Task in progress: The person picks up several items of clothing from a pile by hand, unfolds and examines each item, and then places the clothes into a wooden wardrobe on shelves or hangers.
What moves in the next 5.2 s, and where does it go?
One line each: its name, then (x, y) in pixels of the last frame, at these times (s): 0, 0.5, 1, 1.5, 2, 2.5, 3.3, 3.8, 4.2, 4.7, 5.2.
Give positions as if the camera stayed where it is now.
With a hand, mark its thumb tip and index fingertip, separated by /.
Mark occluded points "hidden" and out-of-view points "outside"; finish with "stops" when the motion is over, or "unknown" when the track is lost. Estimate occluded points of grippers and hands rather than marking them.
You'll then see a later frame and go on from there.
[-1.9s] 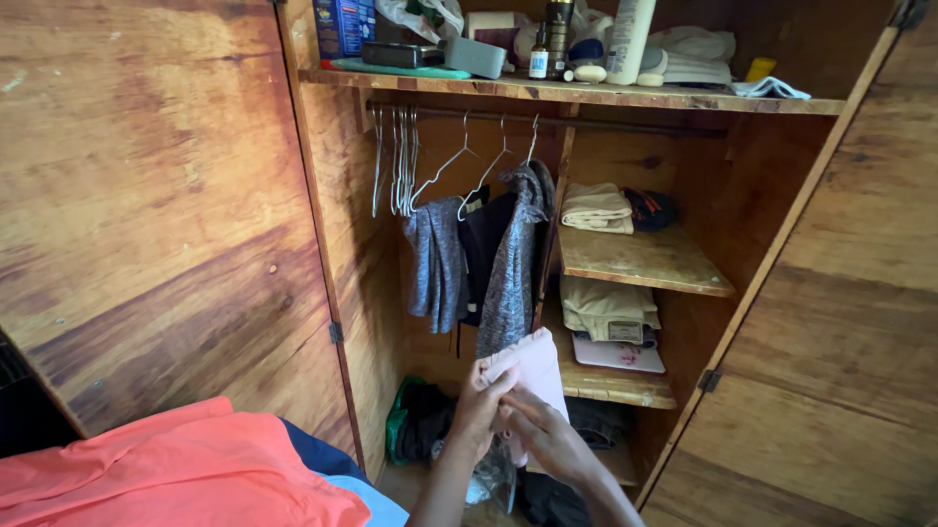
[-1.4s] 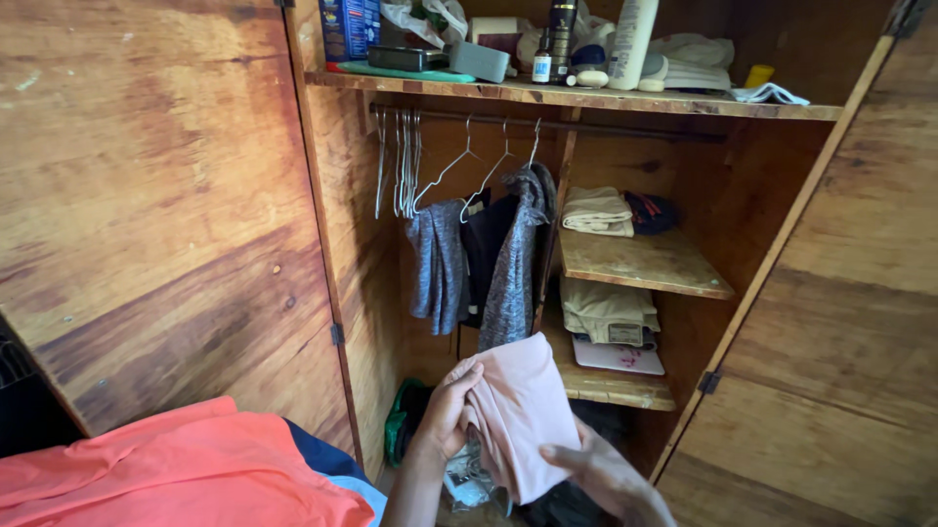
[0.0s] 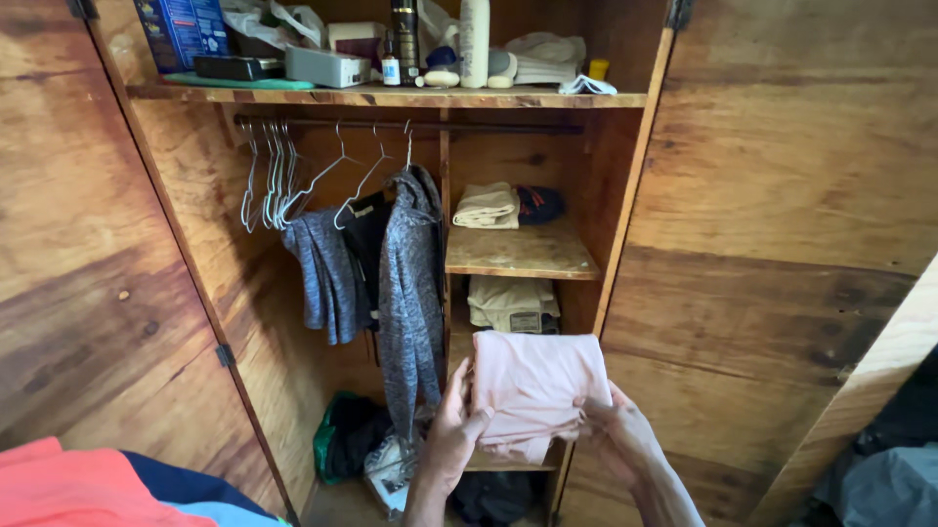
pale pink folded garment: (536, 389) (578, 430) (574, 418) (554, 381) (533, 323) (493, 203) (487, 196) stops
left hand: (489, 408)/(472, 358) (549, 426)/(551, 410) (547, 420)/(527, 392) (531, 381)/(519, 350) (508, 313)/(503, 296) (472, 203)/(456, 202) (489, 295)/(482, 288) (442, 416)/(432, 399) outside outside outside
right hand: (577, 398)/(571, 378) (618, 390)/(593, 379) (614, 414)/(598, 398) (591, 378)/(577, 354) (557, 312)/(548, 297) (524, 194)/(526, 192) (586, 277)/(573, 272) (545, 360)/(527, 357) (358, 447)/(342, 451) outside outside

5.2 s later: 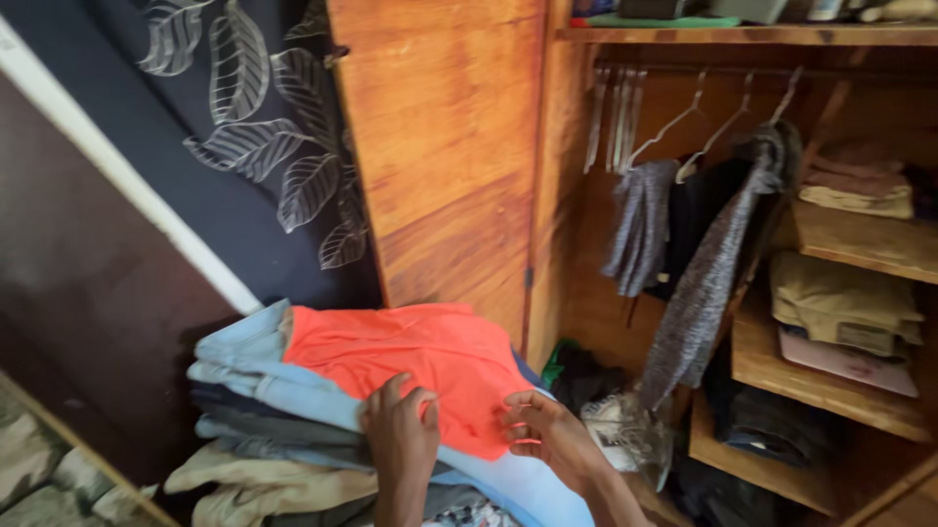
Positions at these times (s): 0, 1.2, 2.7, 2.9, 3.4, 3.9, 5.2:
coral orange shorts: (413, 363) (442, 356) (766, 478) (802, 491) (813, 458) (838, 473) (851, 425)
left hand: (436, 407)/(429, 391) (514, 404)/(514, 406) (582, 448)/(597, 434) (627, 436)/(643, 401) (703, 362)/(683, 334) (712, 360)/(697, 325) (729, 365)/(715, 352)
right hand: (516, 410)/(507, 404) (533, 408)/(528, 395) outside outside outside outside outside

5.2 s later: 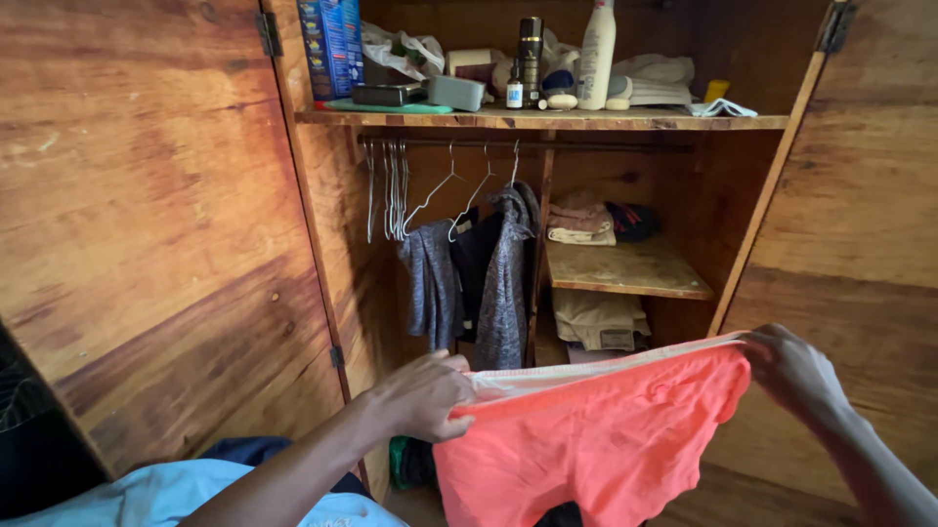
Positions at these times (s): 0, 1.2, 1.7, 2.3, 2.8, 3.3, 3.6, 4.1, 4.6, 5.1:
coral orange shorts: (586, 436) (590, 438) (590, 454) (588, 460) (557, 430) (532, 442) (556, 433) (568, 428) (569, 455) (539, 437)
left hand: (466, 421)/(457, 409) (476, 372)/(462, 367) (451, 401)/(445, 388) (485, 374)/(502, 385) (550, 367)/(554, 354) (502, 359)/(513, 348) (481, 335)/(492, 335) (512, 371)/(517, 364) (502, 385)/(504, 380) (484, 356)/(471, 334)
right hand: (745, 356)/(738, 343) (760, 366)/(758, 352) (723, 370)/(723, 377) (680, 385)/(666, 384) (576, 405)/(560, 367) (600, 409)/(590, 388) (612, 362)/(594, 358) (653, 350)/(629, 343) (623, 412)/(625, 373) (598, 424)/(594, 382)

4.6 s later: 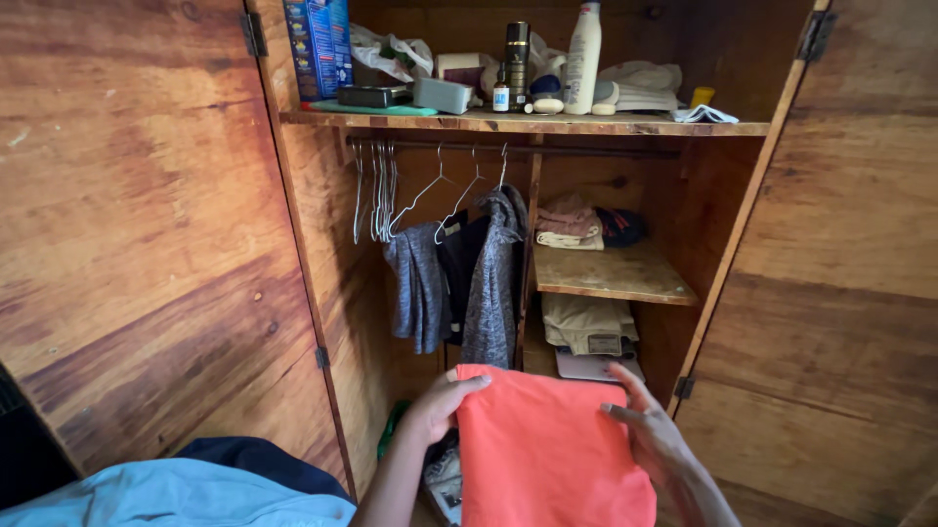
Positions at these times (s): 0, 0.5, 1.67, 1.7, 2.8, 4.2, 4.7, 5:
coral orange shorts: (550, 451) (520, 432) (515, 435) (515, 436) (546, 437) (516, 443) (555, 439) (614, 483)
left hand: (484, 379)/(487, 375) (468, 350)/(456, 328) (464, 358)/(472, 358) (463, 359)/(472, 360) (482, 426)/(475, 379) (496, 405)/(503, 389) (529, 455)/(516, 387) (566, 486)/(590, 435)
right hand: (604, 409)/(608, 370) (578, 421)/(577, 379) (580, 460)/(561, 447) (577, 467)/(559, 449) (606, 456)/(594, 425) (531, 446)/(535, 412) (573, 431)/(579, 414) (661, 425)/(641, 414)

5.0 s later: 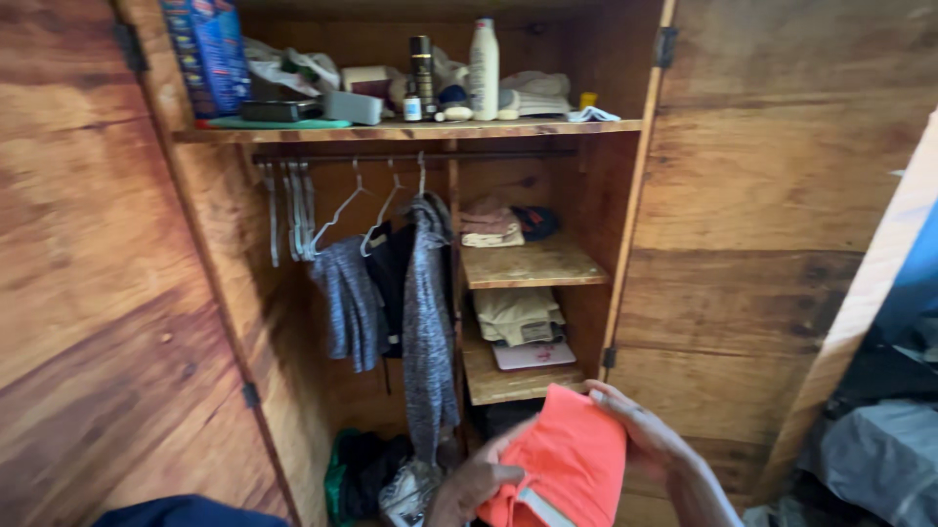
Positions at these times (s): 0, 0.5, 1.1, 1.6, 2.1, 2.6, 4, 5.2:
coral orange shorts: (564, 461) (648, 453) (647, 389) (599, 349) (559, 259) (549, 242) (567, 234) (567, 234)
left hand: (523, 475)/(537, 422) (604, 463)/(615, 429) (574, 388)/(574, 368) (572, 334)/(563, 320) (535, 240)/(519, 222) (549, 269)/(552, 258) (553, 273)/(553, 276) (454, 501)/(457, 519)
right hand: (595, 398)/(577, 392) (641, 439)/(619, 421) (663, 373)/(651, 373) (626, 356)/(617, 346) (575, 252)/(571, 237) (556, 259)/(554, 253) (585, 266)/(586, 263) (496, 439)/(487, 444)

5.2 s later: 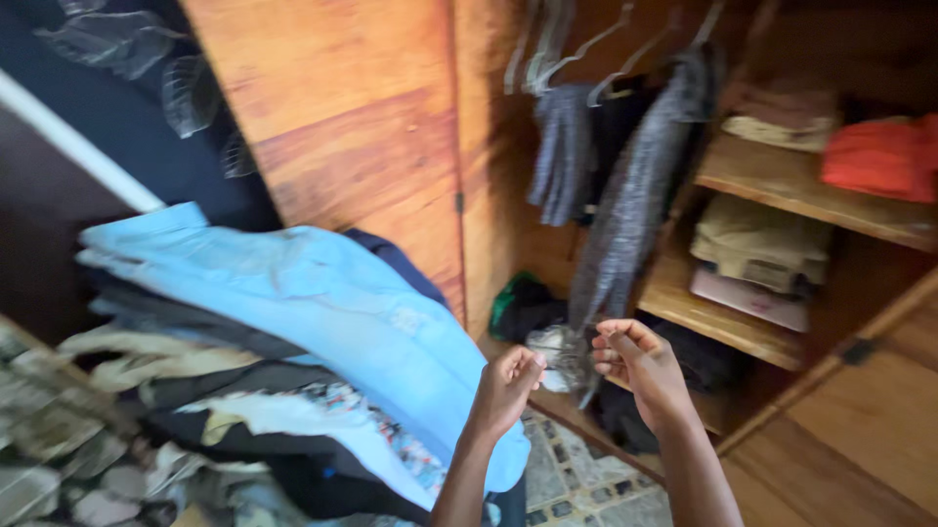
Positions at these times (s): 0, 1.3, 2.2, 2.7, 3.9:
light blue jeans: (330, 307) (330, 307) (316, 282) (305, 264) (398, 329)
left hand: (543, 357)/(542, 373) (179, 308)/(156, 295) (136, 282)/(142, 280) (161, 298)/(150, 285) (216, 287)/(233, 280)
right hand: (612, 333)/(602, 333) (173, 273)/(182, 247) (145, 301)/(164, 277) (307, 164)/(300, 168) (441, 248)/(441, 252)

